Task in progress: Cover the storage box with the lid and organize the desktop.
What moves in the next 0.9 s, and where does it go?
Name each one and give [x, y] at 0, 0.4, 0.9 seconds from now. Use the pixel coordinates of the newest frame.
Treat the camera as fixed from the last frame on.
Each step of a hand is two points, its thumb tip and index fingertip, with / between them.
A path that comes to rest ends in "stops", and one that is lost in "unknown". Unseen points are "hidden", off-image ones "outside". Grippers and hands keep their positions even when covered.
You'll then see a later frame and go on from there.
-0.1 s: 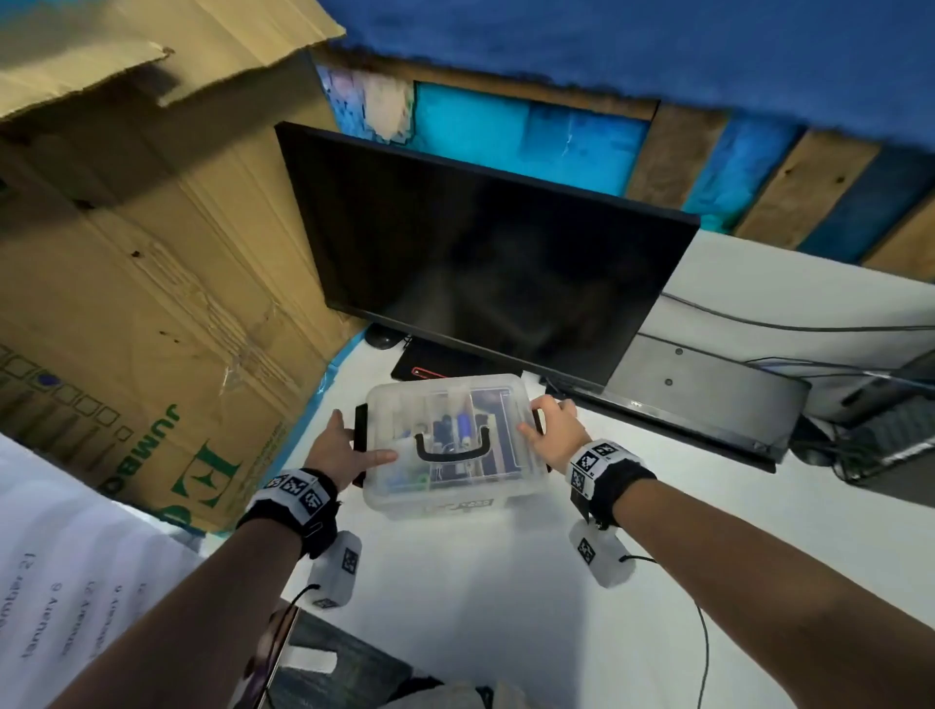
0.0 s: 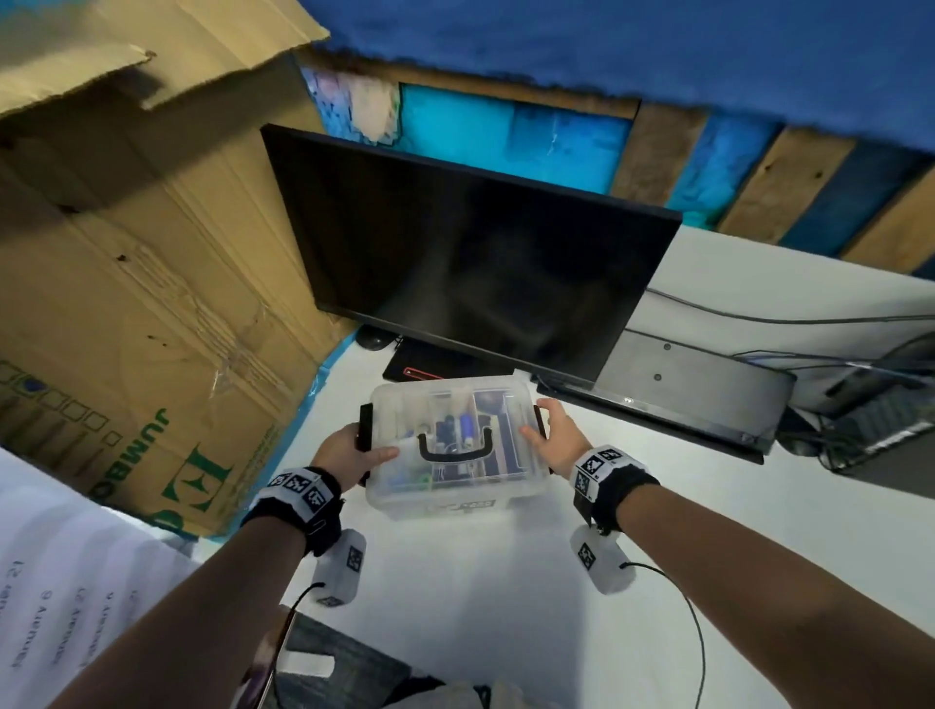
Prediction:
clear plastic storage box with black-handled lid: [453, 443] [471, 443] [476, 441]
left hand: [399, 451]/[375, 438] [410, 438]/[388, 421] [406, 433]/[399, 417]
right hand: [520, 427]/[536, 405] [539, 432]/[551, 428] [544, 431]/[562, 411]

